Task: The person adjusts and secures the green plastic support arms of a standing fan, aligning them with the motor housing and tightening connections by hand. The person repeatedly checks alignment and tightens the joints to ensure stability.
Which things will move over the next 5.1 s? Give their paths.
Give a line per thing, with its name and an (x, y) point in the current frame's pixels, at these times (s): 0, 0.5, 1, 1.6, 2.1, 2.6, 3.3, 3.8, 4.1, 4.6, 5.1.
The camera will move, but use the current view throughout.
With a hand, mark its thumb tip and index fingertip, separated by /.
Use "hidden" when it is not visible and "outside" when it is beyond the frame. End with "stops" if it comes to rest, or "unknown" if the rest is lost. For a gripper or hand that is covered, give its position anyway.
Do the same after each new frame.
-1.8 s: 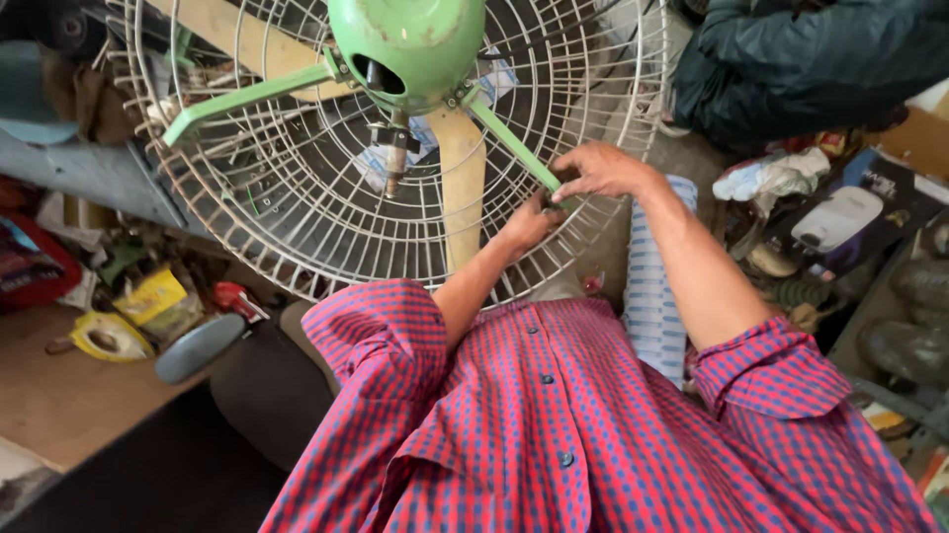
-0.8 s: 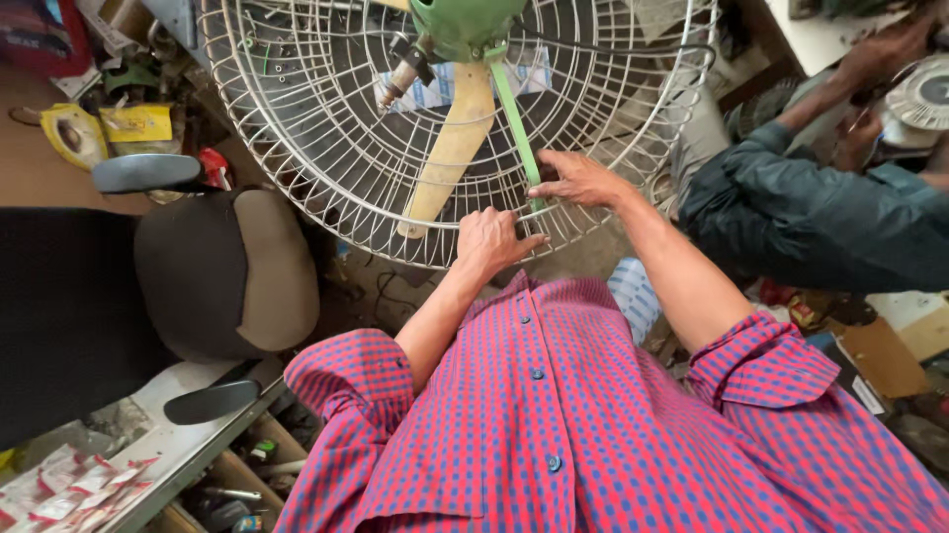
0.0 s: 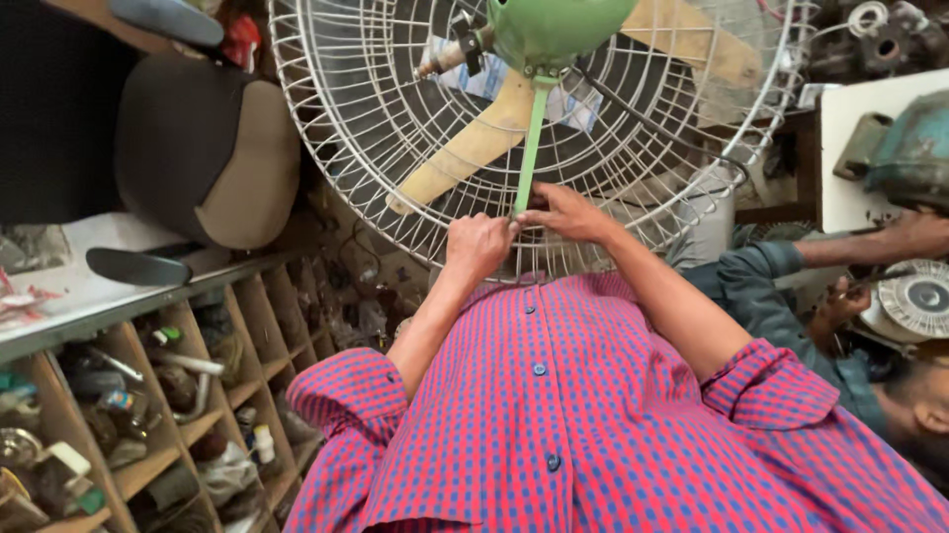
fan head with green motor, support arms and wire guard: (537, 47) (547, 52) (547, 53) (553, 53) (549, 46) (548, 50) (548, 49) (555, 36) (552, 38) (547, 36) (555, 51)
left hand: (519, 225)/(500, 234) (529, 231)/(499, 233) (528, 224)/(501, 233) (522, 226)/(514, 216) (527, 223)/(517, 213) (532, 216)/(523, 210) (514, 240)/(512, 203) (517, 236)/(510, 235) (530, 247)/(513, 239) (531, 267)/(528, 266) (526, 281)/(529, 255)
right hand: (521, 218)/(517, 204) (527, 219)/(525, 209) (530, 219)/(519, 192) (531, 232)/(515, 191) (527, 233)/(518, 227) (535, 231)/(531, 224) (524, 223)/(531, 219) (531, 211)/(547, 207) (539, 213)/(553, 207) (542, 208)/(550, 199) (562, 206)/(565, 200)

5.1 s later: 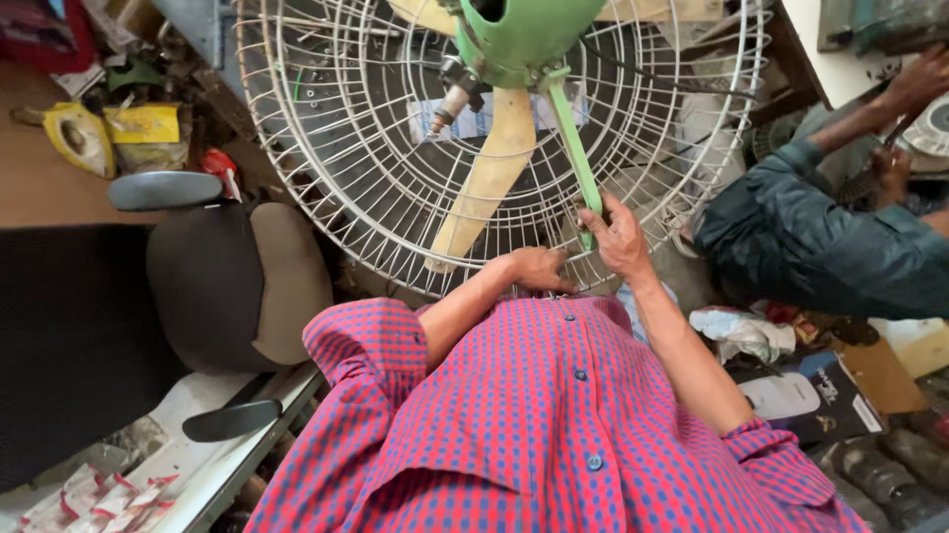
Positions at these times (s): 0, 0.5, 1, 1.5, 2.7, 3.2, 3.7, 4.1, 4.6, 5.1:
fan head with green motor, support arms and wire guard: (512, 56) (509, 74) (512, 69) (515, 68) (502, 74) (503, 72) (503, 72) (491, 72) (503, 73) (506, 73)
left hand: (573, 291)/(562, 258) (574, 276)/(566, 254) (578, 271)/(557, 265) (575, 270)/(553, 266) (564, 275)/(546, 246) (562, 274)/(544, 237) (562, 264)/(545, 260) (562, 262)/(551, 258) (563, 265)/(546, 261) (575, 265)/(561, 233)
right hand: (582, 213)/(581, 202) (586, 217)/(580, 208) (590, 179)/(585, 200) (576, 179)/(573, 202) (557, 190)/(561, 217) (560, 194)/(563, 210) (564, 180)/(567, 198) (555, 174)/(562, 197) (561, 176)/(577, 202) (556, 187)/(575, 216)

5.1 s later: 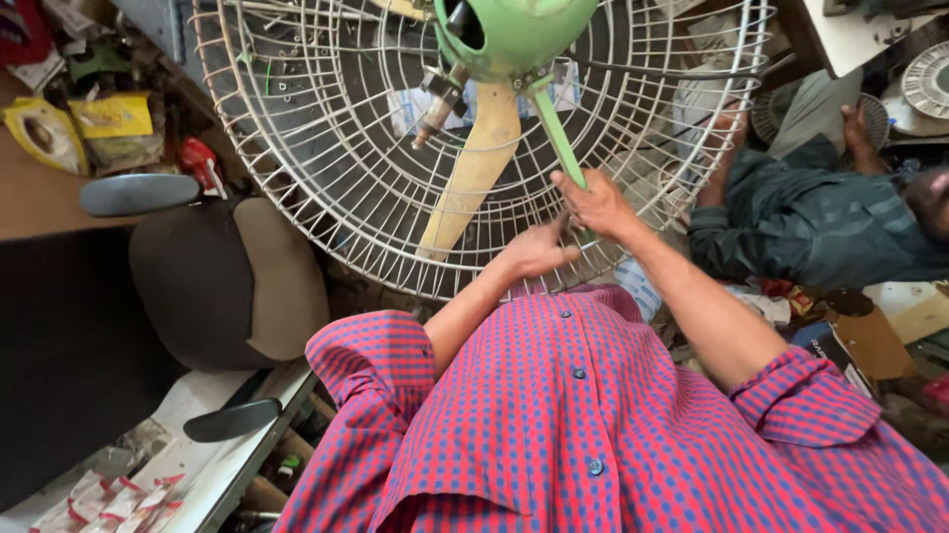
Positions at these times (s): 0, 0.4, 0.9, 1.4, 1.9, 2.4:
left hand: (580, 254)/(564, 220) (590, 259)/(572, 233) (581, 264)/(574, 230) (577, 266)/(559, 244) (574, 264)/(568, 206) (584, 263)/(578, 222)
right hand: (556, 175)/(577, 205) (555, 176)/(569, 206) (549, 178)/(563, 210) (560, 198)/(565, 186) (566, 252)/(585, 233) (572, 254)/(600, 249)

